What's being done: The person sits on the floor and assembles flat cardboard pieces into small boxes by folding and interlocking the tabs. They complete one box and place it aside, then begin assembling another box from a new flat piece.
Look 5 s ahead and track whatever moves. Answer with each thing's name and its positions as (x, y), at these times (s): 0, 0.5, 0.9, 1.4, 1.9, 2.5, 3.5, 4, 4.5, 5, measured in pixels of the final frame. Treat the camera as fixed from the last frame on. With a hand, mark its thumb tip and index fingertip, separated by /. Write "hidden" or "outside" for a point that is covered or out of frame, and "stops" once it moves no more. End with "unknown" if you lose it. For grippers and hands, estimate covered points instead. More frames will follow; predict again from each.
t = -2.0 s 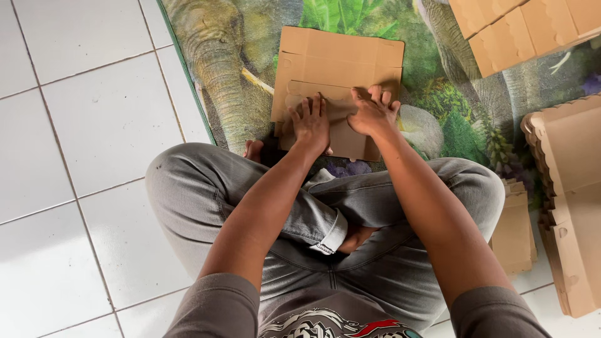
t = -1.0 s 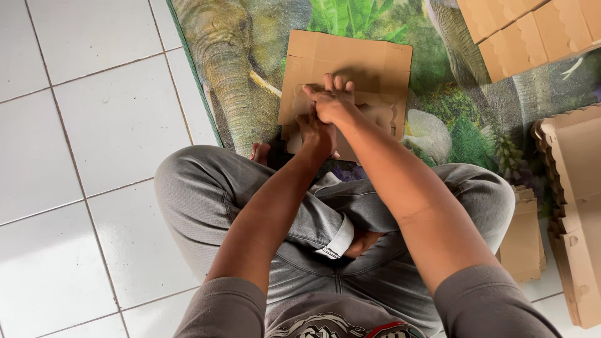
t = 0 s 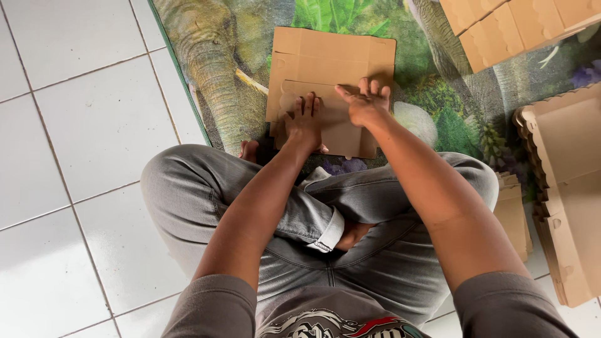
brown cardboard box blank with scalloped lid: (331, 92) (332, 93) (331, 93) (331, 93) (332, 94) (350, 35) (374, 25) (336, 63) (332, 67) (331, 67)
left hand: (327, 152)/(316, 101) (327, 152)/(317, 101) (328, 154)/(316, 104) (311, 139)/(308, 99) (291, 116)/(277, 82) (284, 41)/(290, 42) (267, 44)/(233, 55) (279, 79)/(266, 82) (289, 101)/(265, 103) (283, 98)/(254, 93)
right hand: (363, 111)/(339, 87) (391, 121)/(374, 90) (393, 123)/(382, 91) (343, 122)/(338, 114) (374, 89)/(398, 71) (373, 94)/(381, 71) (461, 29)/(473, 15) (394, 47)/(416, 22) (326, 170)/(325, 121) (338, 167)/(328, 125)

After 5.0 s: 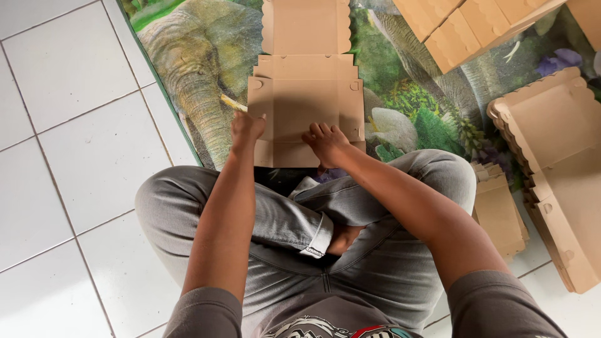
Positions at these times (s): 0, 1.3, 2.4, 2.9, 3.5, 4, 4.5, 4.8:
left hand: (264, 116)/(238, 114) (289, 129)/(277, 120) (283, 126)/(273, 121) (282, 126)/(273, 121) (280, 125)/(275, 120) (282, 126)/(275, 121) (286, 128)/(273, 120) (286, 130)/(272, 120)
right hand: (325, 174)/(309, 136) (332, 134)/(347, 118) (371, 143)/(341, 141) (346, 140)/(326, 141) (320, 142)/(296, 138) (296, 151)/(274, 142) (307, 149)/(285, 142) (327, 146)/(315, 145)

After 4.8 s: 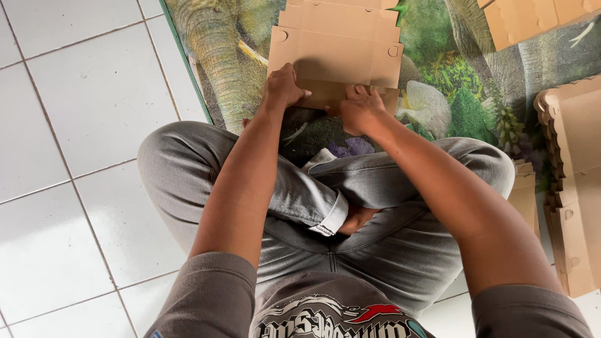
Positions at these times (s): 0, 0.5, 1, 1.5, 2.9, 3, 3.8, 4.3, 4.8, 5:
brown cardboard box blank with scalloped lid: (335, 50) (336, 49) (338, 48) (337, 46) (333, 45) (330, 44) (323, 53) stops
left hand: (307, 94)/(293, 81) (308, 100)/(294, 82) (310, 113)/(302, 74) (310, 112)/(303, 78) (298, 42)/outside (305, 63)/(307, 3) (268, 99)/(297, 76) (272, 94)/(297, 74) (268, 91)/(288, 64) (268, 91)/(290, 65)
right hand: (353, 120)/(338, 117) (379, 124)/(359, 119) (389, 130)/(375, 122) (391, 137)/(390, 129) (446, 33)/(397, 45) (429, 35)/(406, 48) (373, 125)/(345, 120) (352, 119)/(327, 113) (319, 117)/(292, 104) (304, 118)/(280, 102)

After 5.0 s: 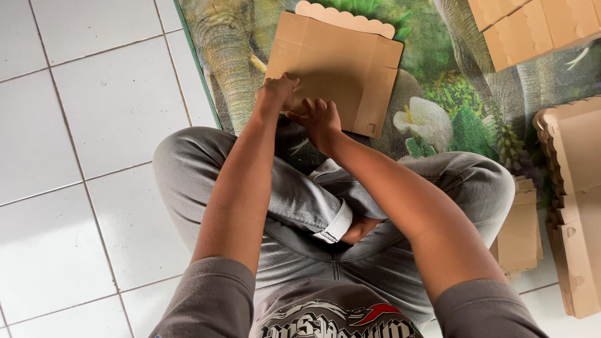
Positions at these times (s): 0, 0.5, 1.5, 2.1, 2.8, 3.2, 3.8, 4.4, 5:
brown cardboard box blank with scalloped lid: (334, 70) (331, 71) (333, 72) (339, 52) (332, 65) stops
left hand: (278, 104)/(299, 79) (291, 103)/(299, 82) (291, 86)/(291, 73) (271, 60)/(273, 56) (300, 69)/(304, 57) (344, 148)/(349, 124) (335, 134)/(343, 96) (337, 134)/(349, 116) (333, 137)/(347, 115)
right hand: (312, 130)/(289, 113) (302, 128)/(294, 120) (374, 134)/(375, 139) (397, 84)/(398, 77) (387, 103)/(395, 93) (390, 99)/(393, 96) (374, 126)/(366, 115) (377, 144)/(361, 131) (378, 144)/(367, 128)

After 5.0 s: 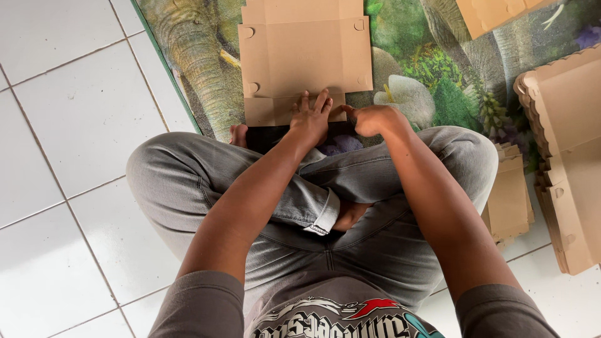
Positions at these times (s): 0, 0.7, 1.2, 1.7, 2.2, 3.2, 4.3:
brown cardboard box blank with scalloped lid: (305, 49) (306, 48) (305, 49) (306, 48) (303, 51) (295, 56) (297, 57)
left hand: (318, 125)/(329, 102) (327, 132)/(330, 101) (332, 126)/(329, 101) (326, 116)/(325, 113) (323, 122)/(327, 96) (325, 126)/(323, 98) (329, 127)/(327, 99)
right hand: (361, 128)/(350, 112) (364, 123)/(350, 108) (368, 140)/(357, 127) (367, 105)/(360, 87) (359, 85)/(360, 70) (367, 121)/(349, 104) (371, 89)/(345, 56)

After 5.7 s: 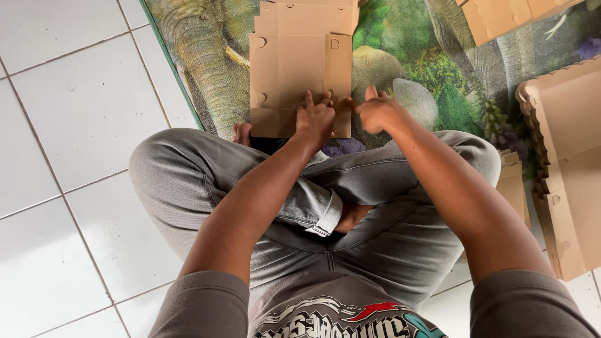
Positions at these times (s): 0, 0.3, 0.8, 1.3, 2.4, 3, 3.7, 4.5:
brown cardboard box blank with scalloped lid: (301, 58) (301, 58) (303, 58) (303, 55) (303, 54) (304, 54) (305, 57) (321, 48)
left hand: (330, 134)/(328, 104) (328, 134)/(328, 103) (329, 133)/(327, 103) (326, 121)/(331, 104) (326, 118)/(332, 105) (332, 132)/(332, 104) (332, 137)/(331, 105) (289, 96)/(274, 70)
right hand: (373, 122)/(356, 110) (370, 137)/(350, 113) (358, 97)/(354, 65) (362, 72)/(349, 32) (371, 51)/(354, 12) (372, 62)/(352, 23) (365, 132)/(357, 123) (313, 149)/(304, 125)

